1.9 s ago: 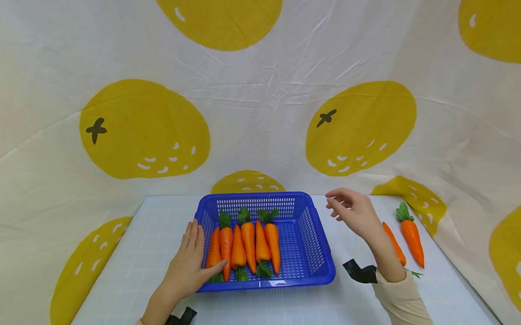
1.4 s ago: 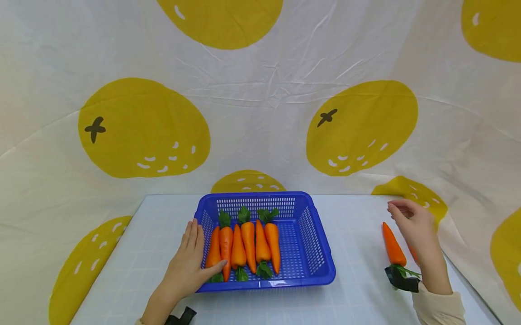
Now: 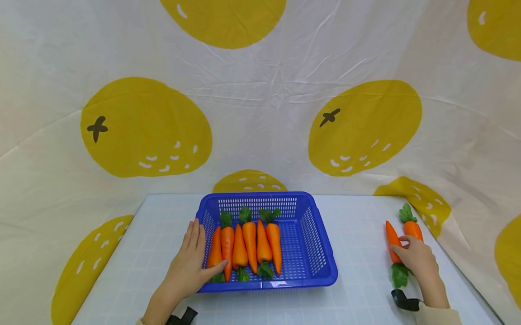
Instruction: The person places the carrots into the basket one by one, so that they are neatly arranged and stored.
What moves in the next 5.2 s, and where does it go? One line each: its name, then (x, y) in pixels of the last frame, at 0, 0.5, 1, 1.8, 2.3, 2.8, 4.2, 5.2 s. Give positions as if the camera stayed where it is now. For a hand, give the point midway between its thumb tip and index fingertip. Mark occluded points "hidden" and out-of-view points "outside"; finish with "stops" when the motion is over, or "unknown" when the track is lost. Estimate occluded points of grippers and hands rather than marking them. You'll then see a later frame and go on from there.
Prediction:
orange carrot with green leaves: (395, 247) (388, 234) (374, 224) (339, 214) (311, 214) (294, 220) (287, 247) (287, 246)
right hand: (399, 246) (392, 233) (376, 221) (339, 208) (313, 207) (293, 212) (283, 234) (302, 196)

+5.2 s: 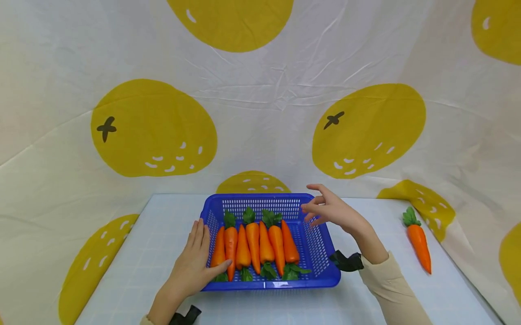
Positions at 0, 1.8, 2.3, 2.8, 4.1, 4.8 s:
orange carrot with green leaves: (418, 241) hidden hidden hidden (378, 202) (326, 210)

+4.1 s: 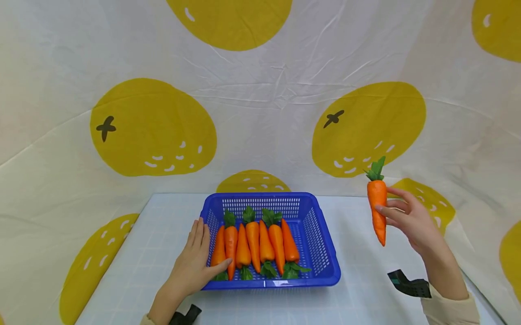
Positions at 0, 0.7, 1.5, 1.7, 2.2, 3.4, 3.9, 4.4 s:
orange carrot with green leaves: (378, 201) (326, 209) (303, 221) (300, 225) (300, 234) (299, 239) stops
right hand: (385, 198) (327, 198) (298, 219) (295, 223) (293, 228) (295, 228) (295, 228) (300, 212)

